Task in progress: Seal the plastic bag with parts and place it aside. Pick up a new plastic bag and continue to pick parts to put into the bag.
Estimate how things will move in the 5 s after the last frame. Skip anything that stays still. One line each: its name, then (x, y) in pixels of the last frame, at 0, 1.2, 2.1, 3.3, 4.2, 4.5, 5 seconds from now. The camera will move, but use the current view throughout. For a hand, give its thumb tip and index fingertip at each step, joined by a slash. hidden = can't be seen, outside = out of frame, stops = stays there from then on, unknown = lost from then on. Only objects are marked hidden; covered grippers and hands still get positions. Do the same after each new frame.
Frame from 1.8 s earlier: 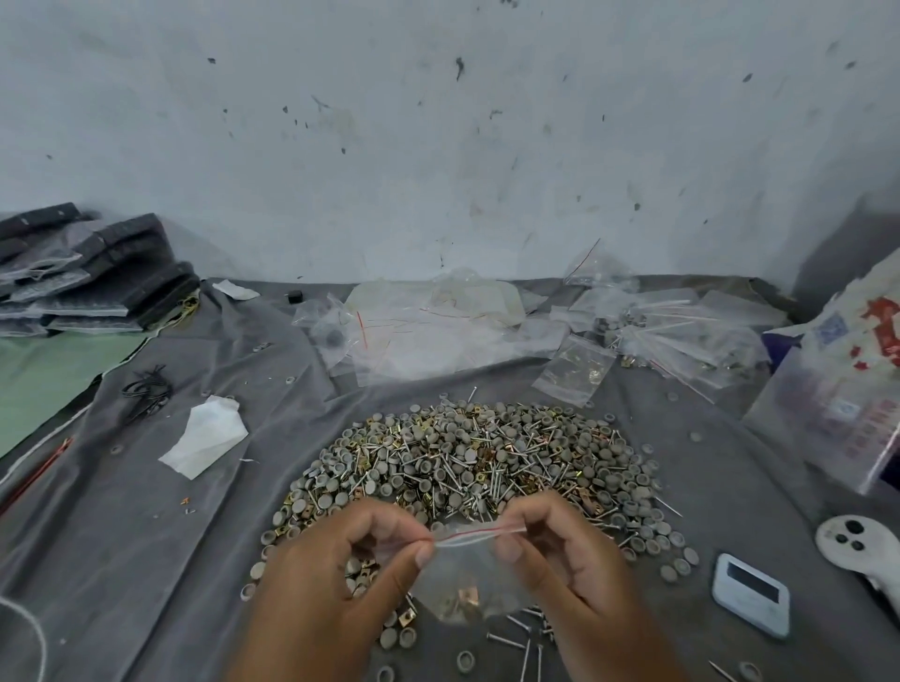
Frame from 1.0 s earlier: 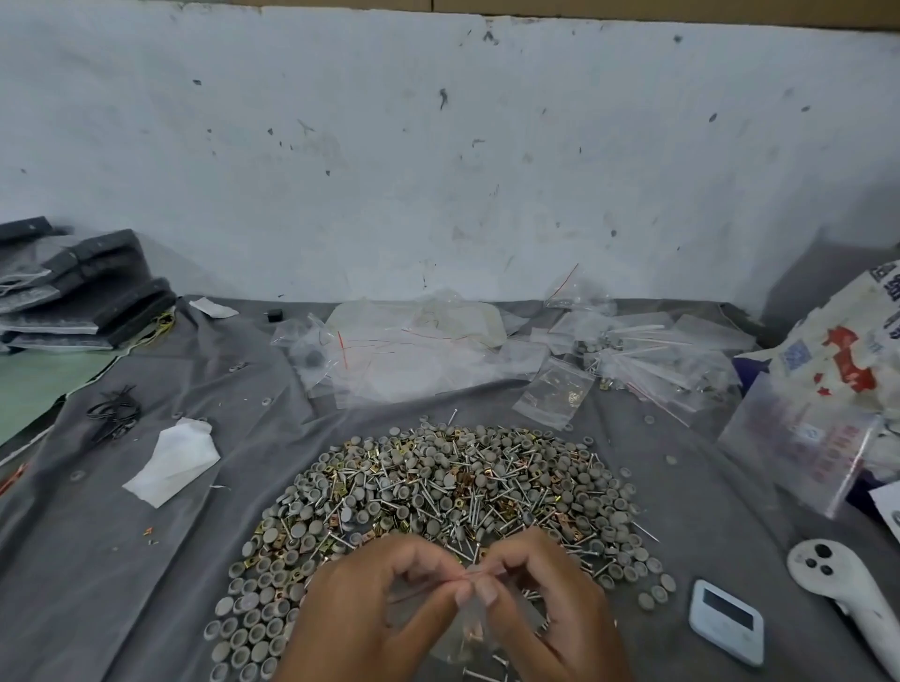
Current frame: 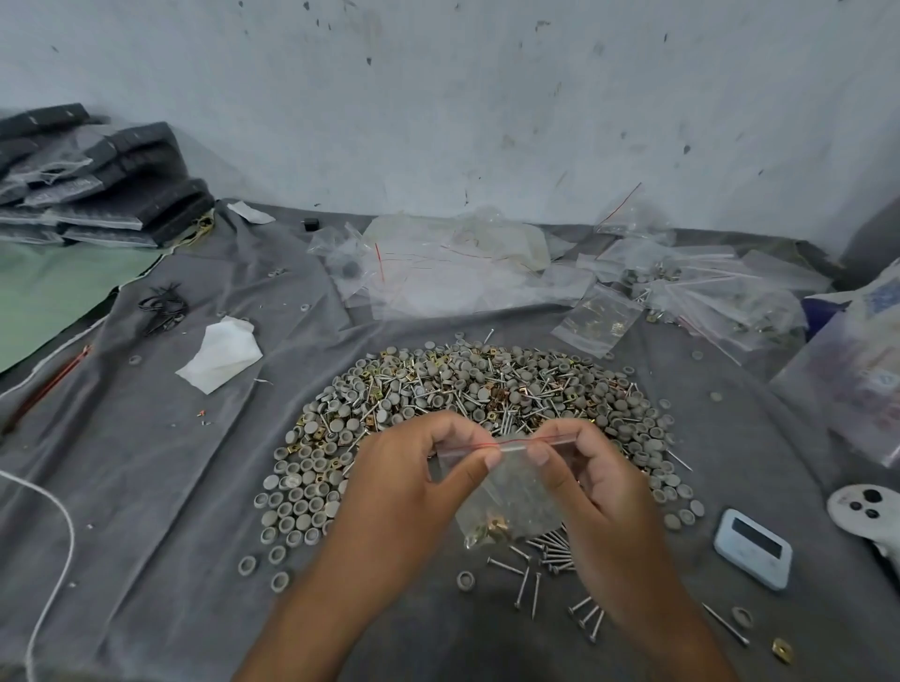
clear zip bag with hardware: (505, 492) (523, 488) (536, 503) hidden hidden hidden hidden
left hand: (500, 456)/(497, 463) (509, 459)/(515, 445) (533, 456)/(526, 469) unknown
right hand: (535, 443)/(522, 439) (527, 468)/(546, 443) (524, 476)/(562, 435) unknown

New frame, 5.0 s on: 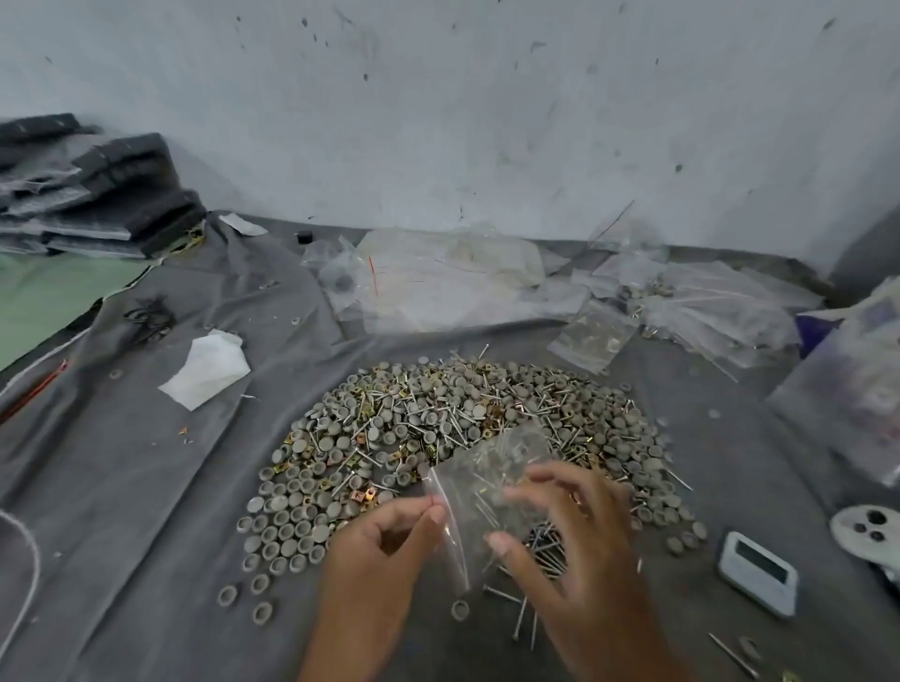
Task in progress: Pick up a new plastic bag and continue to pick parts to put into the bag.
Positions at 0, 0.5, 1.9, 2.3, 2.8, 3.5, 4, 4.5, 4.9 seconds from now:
clear zip bag with red strip: (485, 503) (485, 558) (461, 573) (467, 551) (471, 522) (501, 506) (493, 501) (492, 513) (496, 514)
silver screw: hidden hidden hidden hidden (562, 584) (497, 497) (509, 495) hidden hidden
left hand: (448, 513)/(457, 519) (472, 579)/(483, 570) (443, 585)/(463, 555) (450, 525)/(452, 522) (420, 534)/(459, 527) (484, 540)/(498, 476) (504, 506)/(505, 454) (511, 523)/(512, 467) (507, 528)/(511, 469)
right hand: (491, 536)/(495, 492) (471, 599)/(485, 584) (461, 572)/(477, 553) (562, 589)/(570, 558) (563, 577)/(545, 566) (526, 493)/(511, 478) (530, 509)/(522, 489) (514, 518)/(524, 506) (569, 511)/(571, 495)

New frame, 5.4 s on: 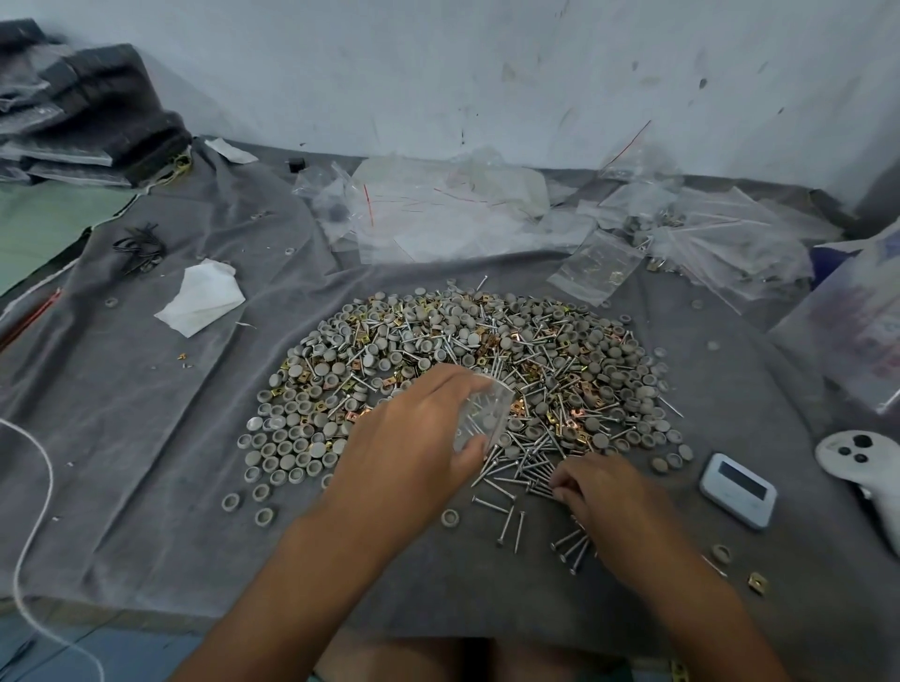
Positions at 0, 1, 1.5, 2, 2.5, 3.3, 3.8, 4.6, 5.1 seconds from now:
clear zip bag with red strip: (480, 416) (484, 431) (482, 427) (481, 429) (485, 436) (457, 410) (450, 416) (450, 424) (450, 425)
silver screw: (546, 489) (494, 421) hidden hidden hidden hidden hidden hidden hidden
silver screw: hidden hidden hidden (541, 486) (491, 428) hidden hidden hidden hidden
left hand: (489, 431)/(495, 373) (502, 448)/(504, 386) (495, 445)/(496, 383) (495, 449)/(495, 389) (502, 461)/(503, 396) (468, 426)/(460, 386) (463, 452)/(458, 392) (472, 445)/(467, 387) (464, 447)/(461, 395)
right hand: (548, 480)/(544, 477) (507, 435)/(501, 416) (536, 499)/(539, 479) (539, 479)/(536, 477) (503, 430)/(502, 429) (504, 333)/(500, 321) (505, 325)/(508, 327) (454, 433)/(456, 415) (580, 398)/(577, 383)

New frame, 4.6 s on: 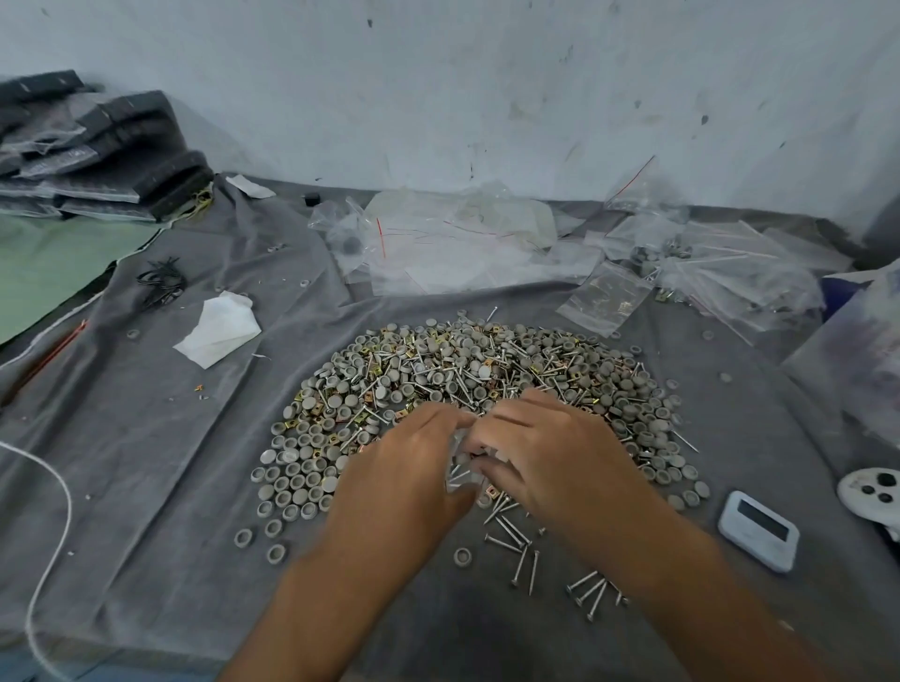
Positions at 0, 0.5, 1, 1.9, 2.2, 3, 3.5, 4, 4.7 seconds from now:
left hand: (485, 483)/(479, 424) (476, 485)/(474, 432) (474, 482)/(475, 426) (481, 480)/(478, 425) (480, 485)/(474, 439) (473, 493)/(474, 444) (472, 493)/(472, 444) (472, 479)/(473, 432) (477, 461)/(468, 414)
right hand: (467, 471)/(469, 453) (592, 432)/(588, 416) (602, 402)/(592, 402) (492, 414)/(493, 416) (463, 471)/(465, 444) (473, 388)/(474, 374) (496, 370)/(495, 372) (484, 351)/(475, 357) (453, 439)/(444, 431)

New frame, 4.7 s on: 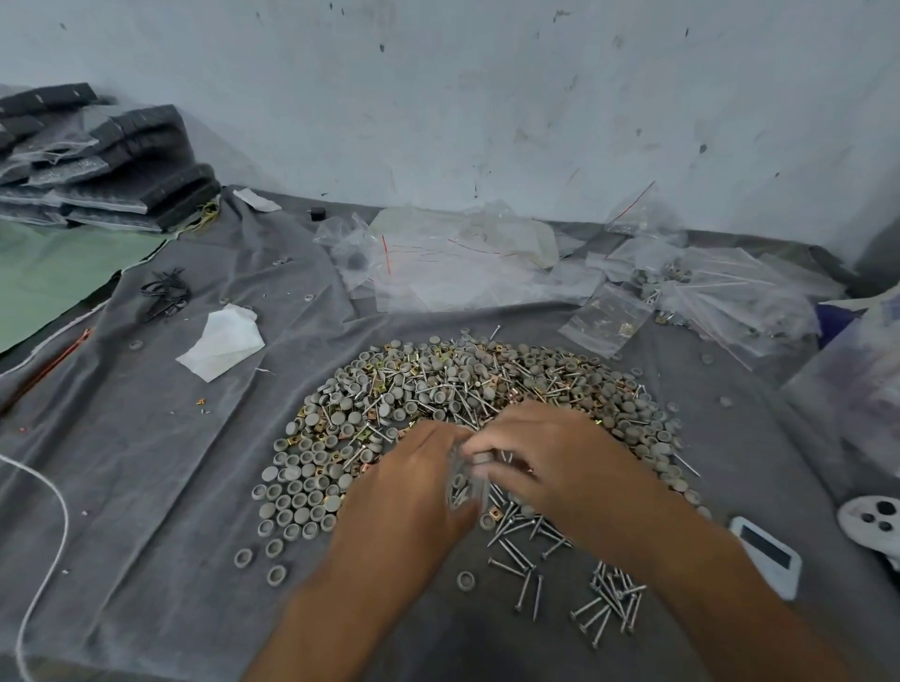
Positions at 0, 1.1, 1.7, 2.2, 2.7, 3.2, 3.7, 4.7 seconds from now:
brass square nut: hidden (531, 459) (538, 459) (513, 434) hidden hidden hidden hidden
left hand: (489, 485)/(481, 437) (481, 521)/(477, 454) (490, 504)/(485, 447) (491, 494)/(480, 431) (496, 497)/(482, 444) (493, 495)/(486, 434) (480, 500)/(474, 435) (485, 495)/(472, 446)
right hand: (467, 463)/(457, 454) (526, 458)/(520, 452) (539, 451)/(526, 448) (512, 427)/(517, 428) (474, 483)/(483, 465) (514, 460)/(514, 456) (500, 458)/(484, 443) (459, 468)/(459, 443)

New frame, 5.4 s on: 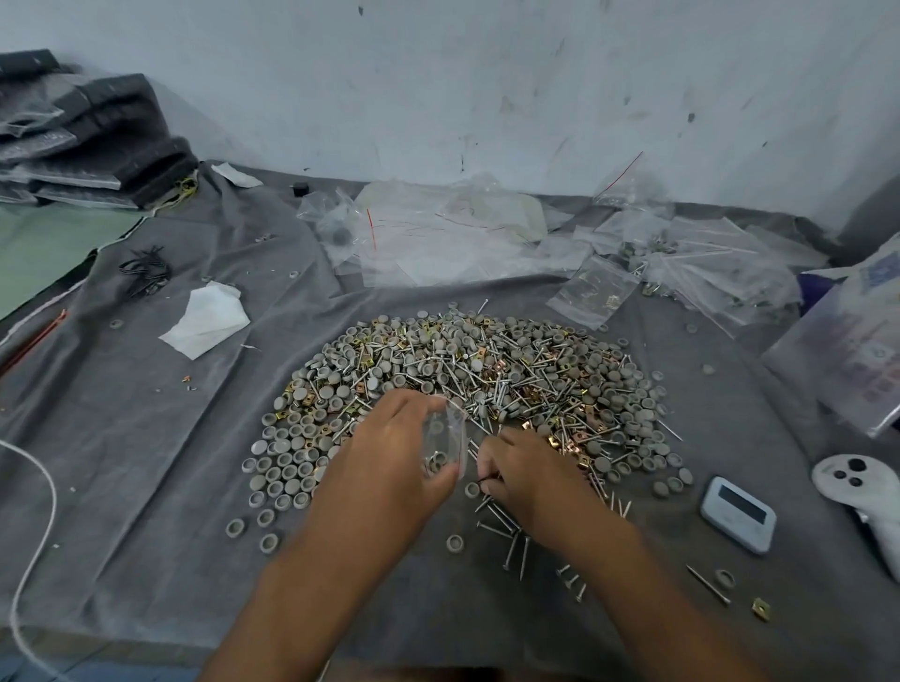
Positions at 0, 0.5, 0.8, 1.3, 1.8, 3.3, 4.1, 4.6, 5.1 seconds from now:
clear zip bag with red strip: (443, 442) (446, 442) (447, 439) (455, 440) (450, 439) (468, 415) (476, 429) (480, 440) (485, 443)
left hand: (461, 463)/(452, 400) (464, 465)/(454, 404) (464, 460)/(454, 396) (471, 451)/(460, 389) (468, 451)/(455, 393) (450, 401)/(423, 356) (482, 398)/(430, 365) (491, 400)/(437, 366) (491, 402)/(440, 377)
right hand: (477, 478)/(482, 475) (527, 430)/(523, 429) (528, 441)/(529, 439) (482, 390)/(487, 407) (474, 384)/(463, 391) (502, 376)/(521, 365) (507, 384)/(536, 370) (499, 396)/(518, 347) (496, 403)/(518, 345)

